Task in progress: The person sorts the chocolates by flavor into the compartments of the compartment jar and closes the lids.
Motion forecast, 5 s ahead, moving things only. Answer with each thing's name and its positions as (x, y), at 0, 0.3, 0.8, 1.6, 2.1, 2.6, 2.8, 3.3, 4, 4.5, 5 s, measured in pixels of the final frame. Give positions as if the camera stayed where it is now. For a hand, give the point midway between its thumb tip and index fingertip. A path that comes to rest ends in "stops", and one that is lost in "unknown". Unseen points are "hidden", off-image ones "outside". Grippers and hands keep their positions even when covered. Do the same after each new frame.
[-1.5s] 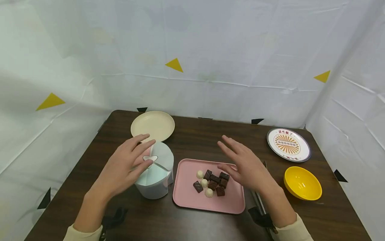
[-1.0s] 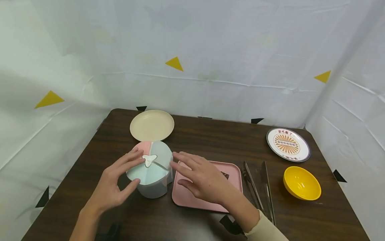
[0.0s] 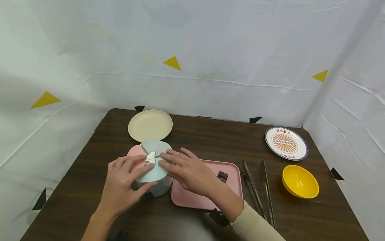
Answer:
mint green jar lid: (153, 172) (155, 170) (158, 167) (156, 160) (156, 151) stops
left hand: (158, 172) (161, 169) (163, 166) (159, 160) (152, 156) (154, 155) stops
right hand: (168, 167) (170, 164) (172, 161) (172, 154) (172, 154) (171, 151) (171, 150) (175, 153) (245, 171) (265, 189) (260, 189)

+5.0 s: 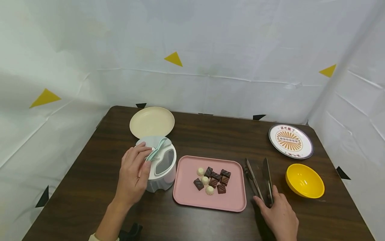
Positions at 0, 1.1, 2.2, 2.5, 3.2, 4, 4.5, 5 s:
metal tongs: (263, 191) (248, 185) (246, 181) (247, 180) (246, 181) (236, 171) (196, 169) (191, 169)
dark chocolate square: (226, 173) (226, 173) (229, 168) (230, 167) (229, 167) (214, 155) (171, 156) (166, 157)
right hand: (263, 188) (248, 182) (248, 180) (247, 179) (247, 180) (239, 172) (204, 170) (197, 170)

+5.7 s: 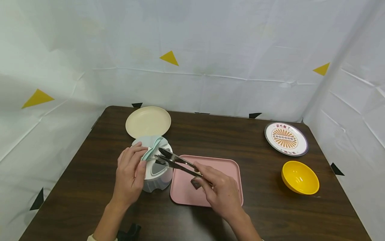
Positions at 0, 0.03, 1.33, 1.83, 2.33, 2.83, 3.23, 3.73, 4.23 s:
metal tongs: (190, 169) (190, 169) (196, 168) (216, 183) (216, 190) (216, 192) (219, 194) (221, 189) (209, 173)
dark chocolate square: (196, 183) (196, 183) (196, 183) (196, 183) (196, 183) (196, 183) (195, 183) (195, 177) (183, 155)
right hand: (196, 169) (196, 169) (203, 168) (218, 183) (218, 189) (218, 190) (221, 190) (223, 187) (215, 174)

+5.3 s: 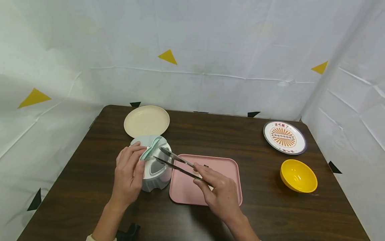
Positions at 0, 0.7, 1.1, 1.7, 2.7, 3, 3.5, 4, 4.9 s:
metal tongs: (190, 169) (229, 168) (231, 175) (228, 176) (226, 168) (216, 167) (193, 169) (191, 170) (223, 169)
dark chocolate square: (205, 170) (205, 170) (205, 170) (206, 168) (205, 153) (193, 150) (167, 156) (164, 155) hidden
right hand: (196, 170) (229, 167) (231, 174) (227, 175) (228, 169) (220, 169) (199, 171) (196, 170) (226, 171)

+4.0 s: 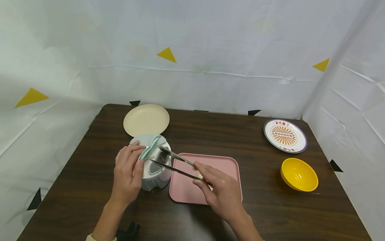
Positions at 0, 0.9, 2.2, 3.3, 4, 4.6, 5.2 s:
metal tongs: (191, 169) (223, 168) (231, 177) stops
dark chocolate square: (212, 173) (212, 173) (214, 170) (216, 168) (213, 166) (210, 163) (209, 163)
right hand: (196, 170) (226, 170) (232, 176) (235, 177) stops

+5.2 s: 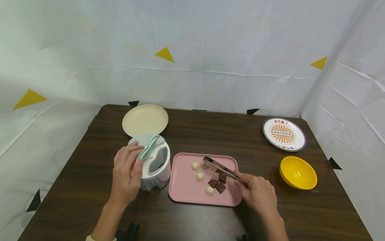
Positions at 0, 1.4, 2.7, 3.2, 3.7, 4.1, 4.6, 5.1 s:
metal tongs: (232, 175) (191, 169) (265, 182) (266, 188) stops
dark chocolate square: (208, 162) (162, 157) hidden hidden hidden hidden hidden hidden
right hand: (234, 174) (198, 170) (264, 176) (268, 181) (265, 181) (268, 178) (220, 164) (173, 151)

